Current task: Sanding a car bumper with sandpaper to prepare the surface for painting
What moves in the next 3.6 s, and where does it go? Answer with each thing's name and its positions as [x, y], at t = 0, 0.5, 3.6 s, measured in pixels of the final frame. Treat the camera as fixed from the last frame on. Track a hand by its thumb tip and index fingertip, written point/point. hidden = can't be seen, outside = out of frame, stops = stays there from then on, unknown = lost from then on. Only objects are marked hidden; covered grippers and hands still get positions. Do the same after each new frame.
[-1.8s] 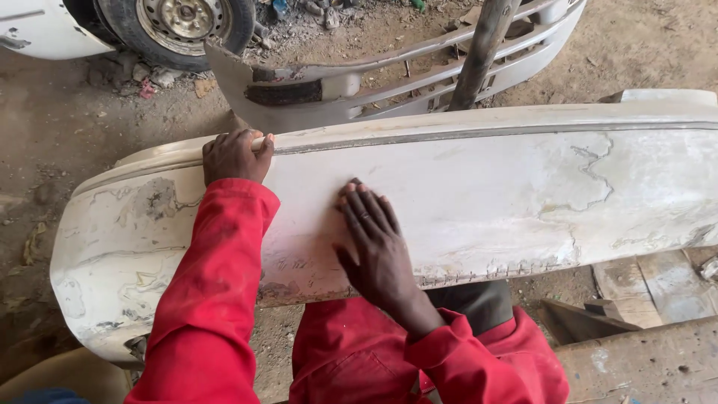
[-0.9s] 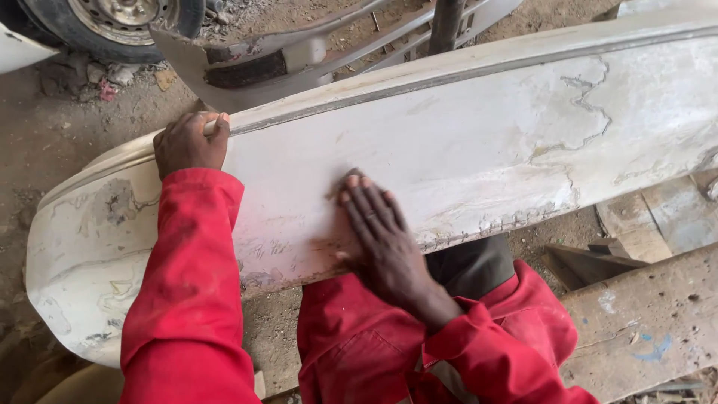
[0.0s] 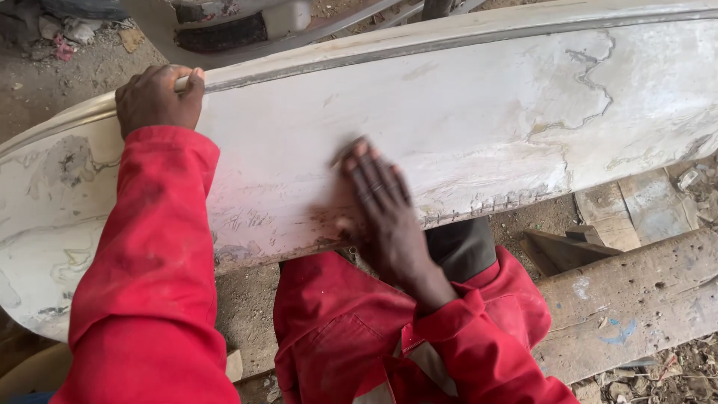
small brown piece of sandpaper: [353, 155] [391, 150] [333, 132]
right hand: [342, 215]/[354, 160] [366, 214]/[390, 156] [316, 204]/[326, 131]

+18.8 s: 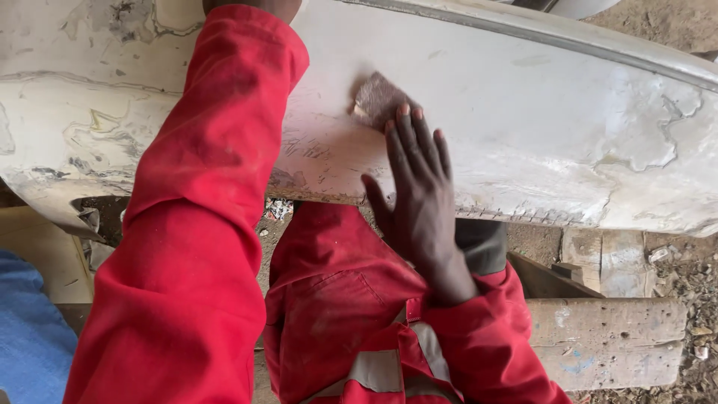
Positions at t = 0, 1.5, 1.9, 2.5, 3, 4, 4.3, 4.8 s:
small brown piece of sandpaper: [383, 102] [441, 20] [370, 79] [360, 83] [362, 66] [373, 107] [353, 15] [367, 0]
right hand: [365, 174]/[387, 121] [429, 85]/[448, 38] [374, 144]/[383, 95] [372, 139]/[370, 95] [500, 2]/outside [488, 4]/outside [493, 4]/outside [496, 6]/outside

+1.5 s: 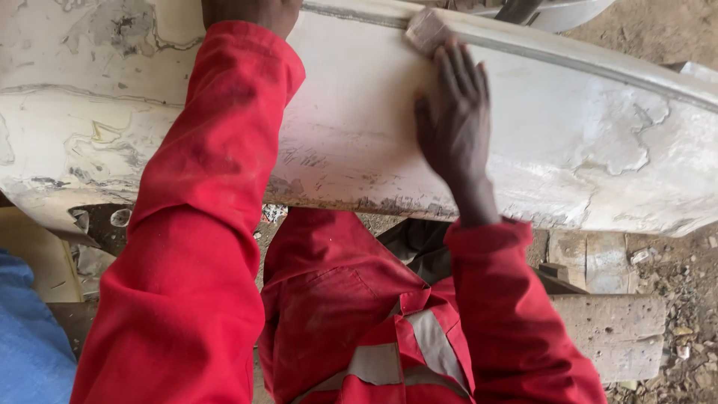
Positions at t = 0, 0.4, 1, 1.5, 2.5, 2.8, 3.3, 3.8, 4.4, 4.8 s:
small brown piece of sandpaper: [430, 34] [362, 90] [353, 94] [355, 78] [365, 116] [345, 28] [359, 14] [368, 55] [383, 40] [382, 135]
right hand: [419, 95]/[437, 51] [367, 152]/[375, 105] [365, 147]/[363, 105] [485, 17]/[494, 1] [474, 18]/[485, 12] [479, 18]/[486, 10] [481, 20]/[488, 11] [482, 13]/[488, 11] [476, 21]/[486, 14] [481, 19]/[488, 12]

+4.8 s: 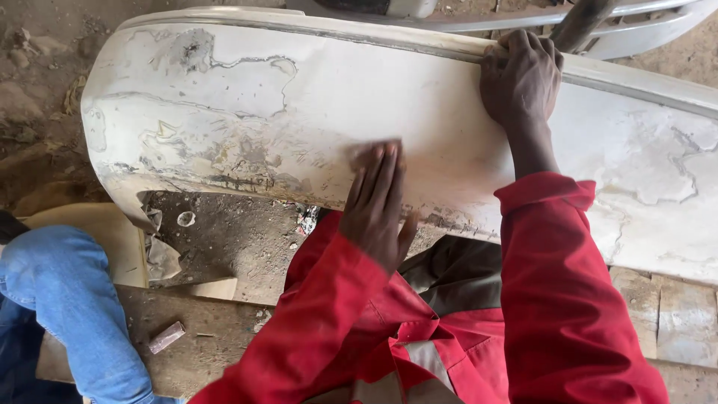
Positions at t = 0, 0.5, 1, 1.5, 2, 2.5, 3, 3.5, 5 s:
small brown piece of sandpaper: [374, 155] [303, 56] [293, 50] [345, 123] [370, 150] [312, 113] [305, 90] [362, 102] [273, 50]
left hand: [418, 206]/[402, 153] [358, 92]/[324, 50] [351, 80]/[316, 41] [401, 176]/[372, 120] [428, 203]/[387, 151] [364, 152]/[331, 105] [353, 125]/[330, 80] [404, 146]/[383, 93] [318, 79]/[302, 46]

